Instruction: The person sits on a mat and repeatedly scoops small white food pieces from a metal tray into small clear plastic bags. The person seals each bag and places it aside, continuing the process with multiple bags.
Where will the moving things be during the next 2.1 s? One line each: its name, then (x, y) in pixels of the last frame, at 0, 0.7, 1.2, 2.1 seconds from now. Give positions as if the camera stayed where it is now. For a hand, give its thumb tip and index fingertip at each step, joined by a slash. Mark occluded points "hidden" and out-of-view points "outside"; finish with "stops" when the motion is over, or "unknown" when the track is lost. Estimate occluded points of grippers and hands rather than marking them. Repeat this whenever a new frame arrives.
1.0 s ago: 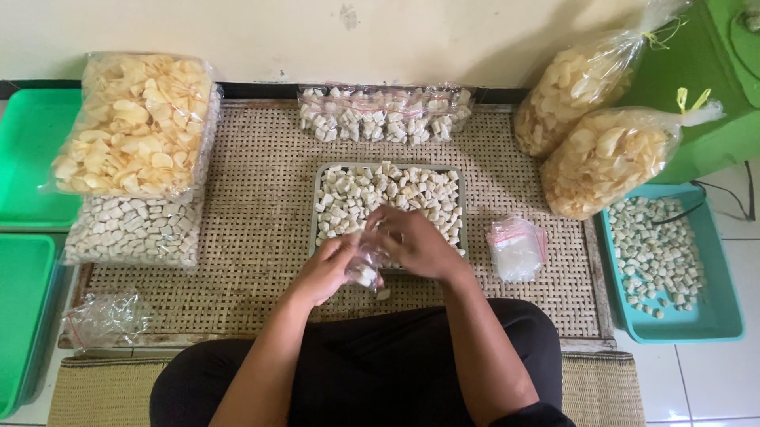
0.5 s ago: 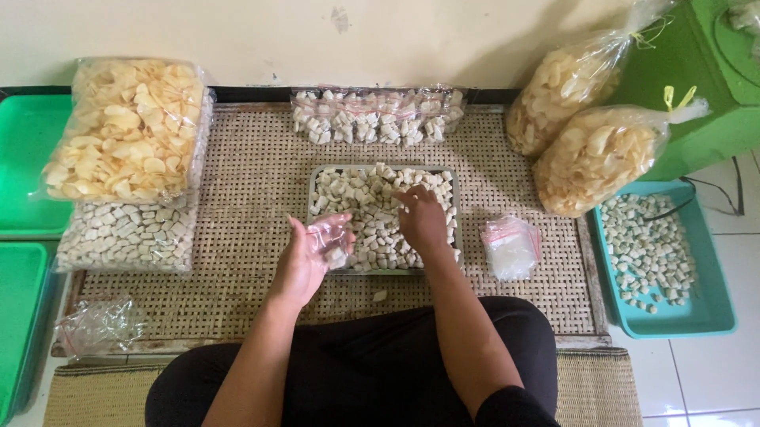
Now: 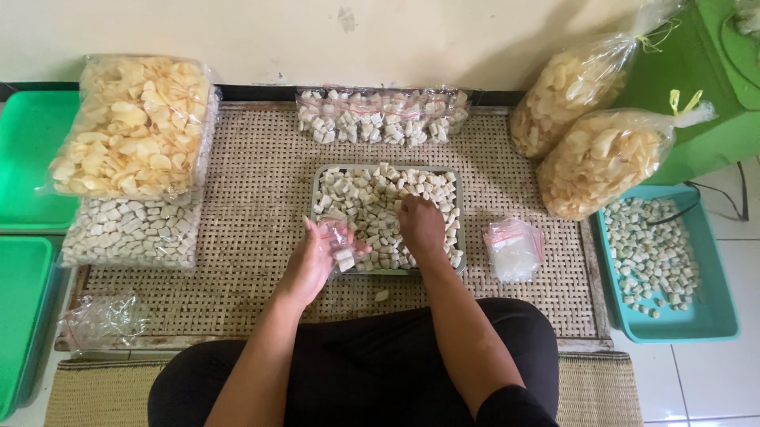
small clear plastic bag: (338, 247) (341, 251) (346, 264) (348, 265)
left hand: (302, 212)/(356, 220) (304, 221)/(359, 235) (324, 236)/(366, 245) (328, 225)/(368, 248)
right hand: (400, 216)/(404, 214) (382, 204)/(386, 196) (337, 256)/(328, 251) (348, 251)/(342, 247)

